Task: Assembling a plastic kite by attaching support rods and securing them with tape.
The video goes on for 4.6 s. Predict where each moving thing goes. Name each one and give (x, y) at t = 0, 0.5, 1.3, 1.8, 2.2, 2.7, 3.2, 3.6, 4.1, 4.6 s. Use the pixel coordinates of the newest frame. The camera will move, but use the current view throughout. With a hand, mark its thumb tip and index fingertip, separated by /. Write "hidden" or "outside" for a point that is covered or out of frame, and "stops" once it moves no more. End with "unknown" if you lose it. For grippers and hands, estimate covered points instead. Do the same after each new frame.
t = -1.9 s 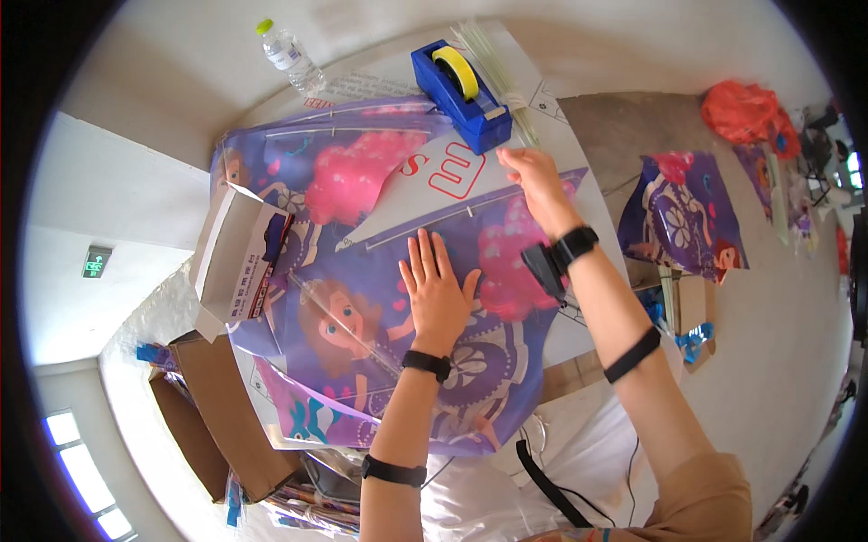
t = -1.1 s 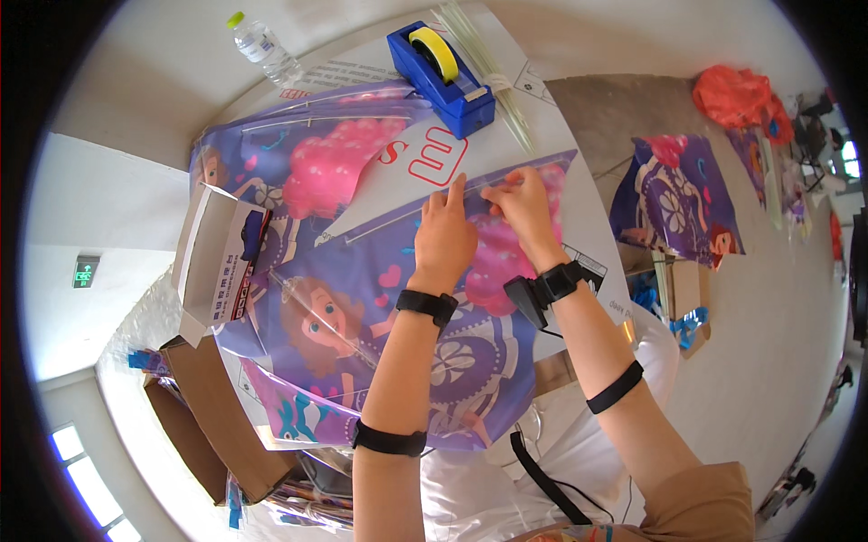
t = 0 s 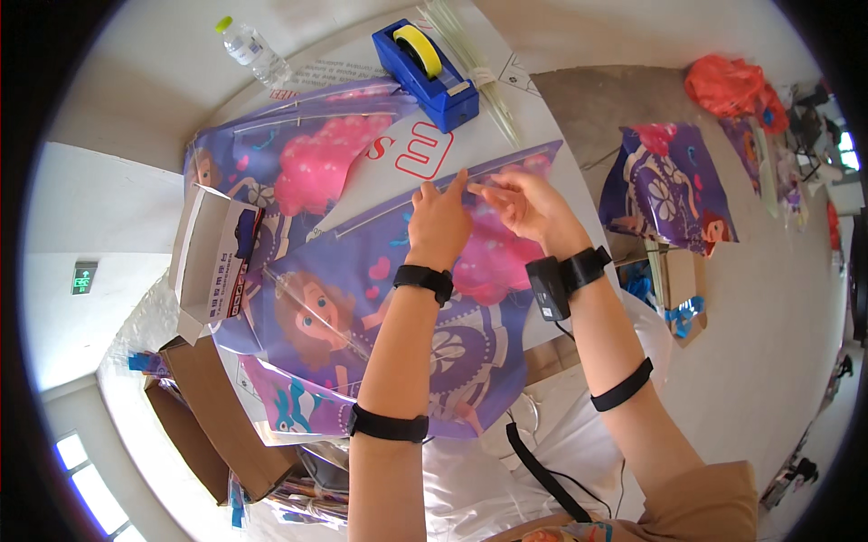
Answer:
clear tape strip: hidden hidden (458, 85) (465, 99) (422, 175) (403, 210) (404, 210) (403, 207) (402, 205) (410, 198)
left hand: (458, 215)/(461, 171) (468, 218)/(466, 182) (433, 252)/(434, 232) (422, 235)/(421, 217) (402, 222)/(396, 201) (394, 225)/(390, 198) (398, 228)/(395, 197) (400, 228)/(402, 197) (397, 225)/(401, 198) (415, 243)/(411, 205)
right hand: (495, 176)/(495, 179) (527, 136)/(532, 133) (452, 73)/(463, 86) (463, 100)/(462, 107) (428, 182)/(430, 184) (413, 207)/(431, 189) (416, 205)/(431, 192) (419, 203)/(430, 190) (428, 202)/(428, 206) (487, 215)/(489, 212)

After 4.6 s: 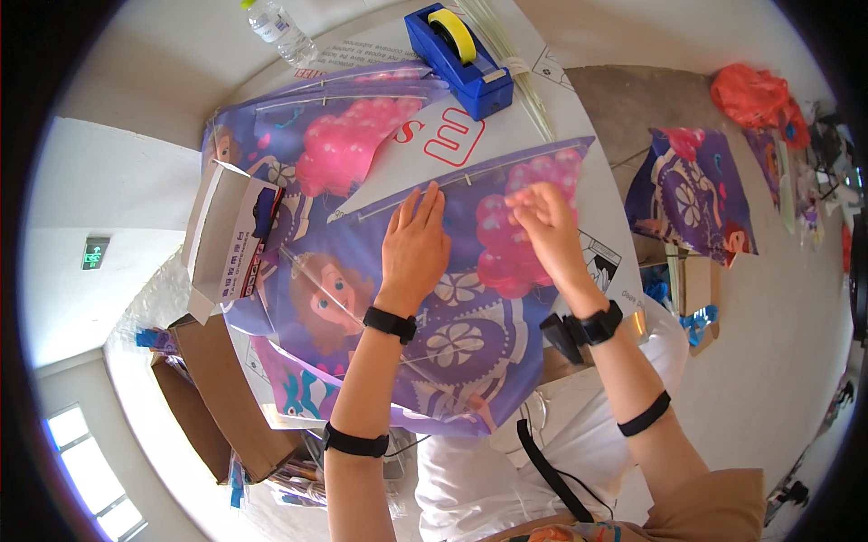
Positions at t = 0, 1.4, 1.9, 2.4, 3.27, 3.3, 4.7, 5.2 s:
purple princess kite sheet: (391, 314) (445, 324) (455, 307) (454, 288) (438, 333) (434, 329) (421, 321) (421, 321)
thin white kite rod: hidden (393, 294) (409, 322) (405, 303) (359, 309) (353, 309) (299, 358) (303, 356)
left hand: (439, 231)/(437, 193) (400, 422)/(369, 396) (406, 366)/(356, 344) (430, 356)/(433, 339) (401, 373)/(395, 354) (396, 370)/(389, 351) (364, 402)/(357, 407) (365, 394)/(358, 397)
right hand: (514, 208)/(517, 205) (551, 283)/(547, 235) (526, 310)/(520, 274) (498, 330)/(500, 294) (443, 270)/(442, 268) (431, 266)/(429, 265) (305, 377)/(296, 376) (305, 377)/(298, 374)

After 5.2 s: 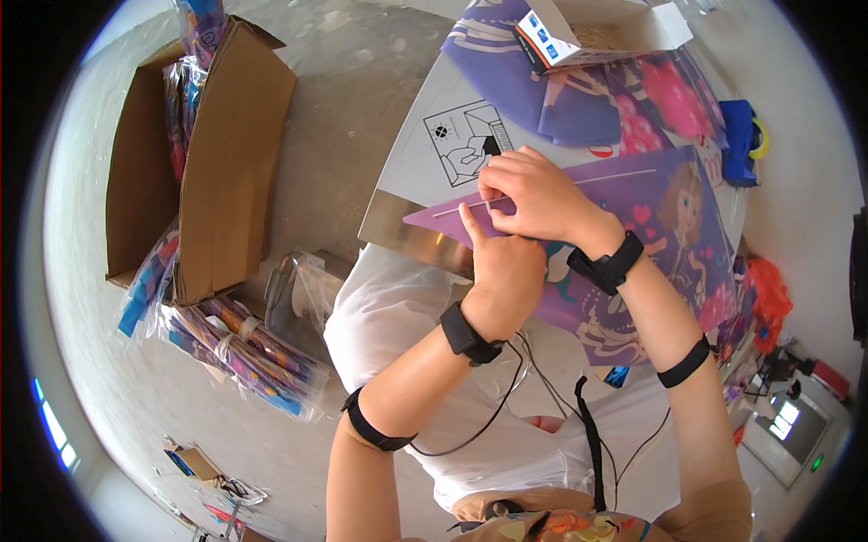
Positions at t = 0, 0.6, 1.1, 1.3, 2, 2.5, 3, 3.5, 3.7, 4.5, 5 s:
thin white kite rod: (545, 187) (545, 181) (549, 183) (553, 187) (573, 194) (577, 191) (544, 185) stops
left hand: (531, 274)/(512, 272) (531, 274)/(511, 270) (530, 268)/(510, 262) (535, 218)/(524, 212) (534, 205)/(525, 207) (515, 213)/(507, 205) (551, 252)/(547, 250) (533, 254)/(538, 245) (533, 252)/(538, 244) (534, 251)/(539, 234) (528, 252)/(537, 244)
right hand: (498, 207)/(499, 197) (498, 201)/(502, 197) (498, 202)/(498, 196) (522, 197)/(522, 188) (548, 211)/(552, 203) (604, 189)/(603, 186) (564, 184)/(562, 180) (569, 183)/(567, 179) (568, 183)/(567, 179) (569, 181)/(569, 176) (573, 193)/(572, 180)

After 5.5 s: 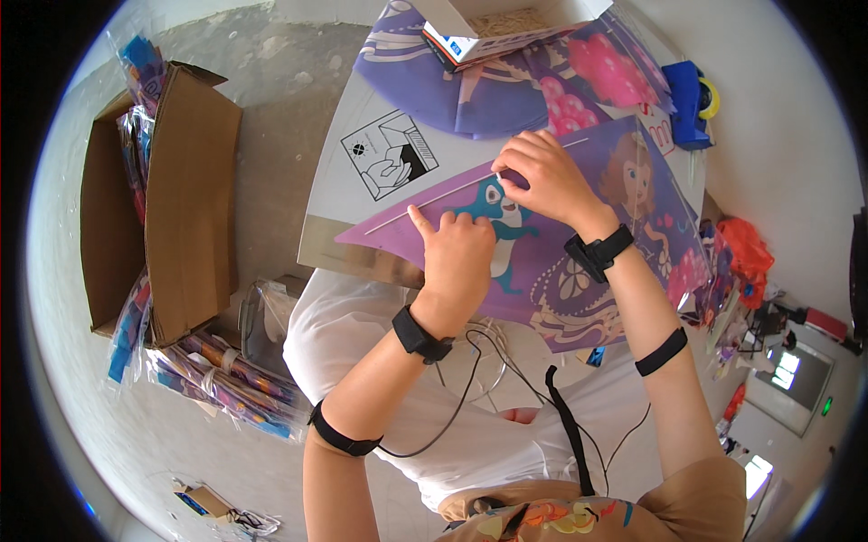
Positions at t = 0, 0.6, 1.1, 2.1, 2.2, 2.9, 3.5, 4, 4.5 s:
thin white kite rod: (477, 180) (478, 179) (476, 180) (471, 163) stops
clear tape strip: hidden hidden hidden hidden hidden (679, 123) (710, 221) (681, 287) (698, 321)
clear tape strip: hidden hidden hidden hidden hidden hidden hidden (684, 129) (737, 161)
left hand: (467, 251)/(474, 243) (471, 253)/(473, 233) (469, 252)/(474, 231) (485, 255)/(487, 246) (493, 261)/(493, 251) (682, 164)/(678, 164) (685, 123)/(675, 130) (687, 129)/(679, 135) (736, 165)/(728, 151)
right hand: (507, 177)/(508, 171) (508, 179)/(505, 169) (507, 177)/(506, 169) (597, 197)/(602, 171) (614, 199)/(621, 173) (687, 113)/(680, 119) (712, 228)/(701, 226) (684, 292)/(676, 293) (698, 326)/(700, 325)

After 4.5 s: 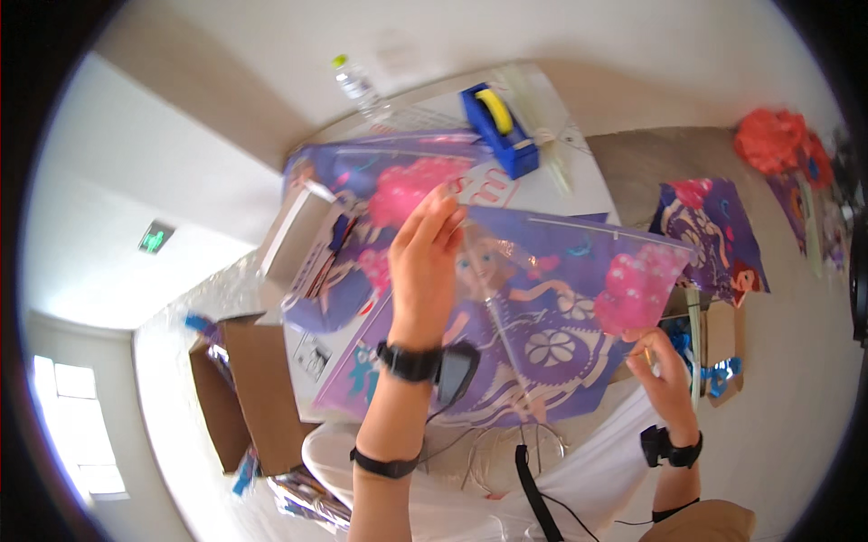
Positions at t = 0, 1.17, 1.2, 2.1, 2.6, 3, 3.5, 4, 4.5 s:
purple princess kite sheet: (491, 318) (491, 318) (491, 318) (478, 331) (478, 331) (477, 332) (479, 334) (475, 336) (471, 335)
thin white kite rod: (355, 339) (355, 339) (355, 339) (368, 341) (373, 341) stops
clear tape strip: (631, 350) (387, 299) (389, 296) (407, 273) (413, 276) stops
clear tape strip: (454, 186) (304, 406) (306, 404) (320, 399) (323, 399) stops
left hand: (434, 206)/(441, 190) (300, 410)/(300, 408) (303, 409)/(303, 407) (318, 400)/(323, 401) (320, 399)/(328, 400) stops
right hand: (633, 357)/(640, 352) (391, 289)/(395, 288) (394, 287)/(398, 286) (411, 271)/(411, 271) (411, 271)/(414, 269) (411, 268)/(412, 258) (417, 267)/(420, 255) stops

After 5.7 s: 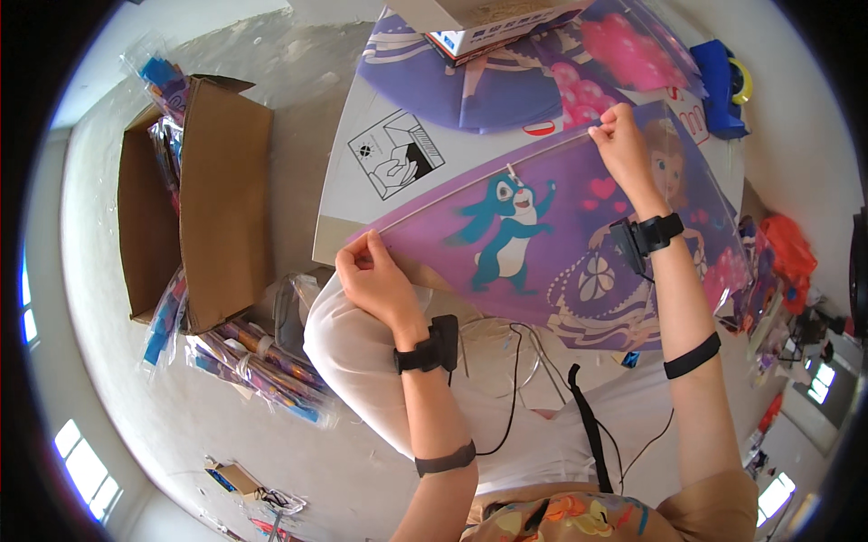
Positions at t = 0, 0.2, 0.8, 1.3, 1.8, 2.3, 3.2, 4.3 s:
left hand: (371, 233)/(371, 241) (372, 233)/(371, 241) (367, 234)/(361, 243) (368, 234)/(362, 238) (410, 242)/(388, 211) (520, 221)/(489, 173) (575, 205)/(564, 157) (572, 206)/(564, 157)
right hand: (592, 126)/(607, 118) (591, 125)/(606, 117) (587, 128)/(602, 122) (587, 128)/(605, 127) (601, 119)/(619, 117) (555, 137)/(526, 131) (735, 125)/(741, 121) (733, 133)/(728, 133)

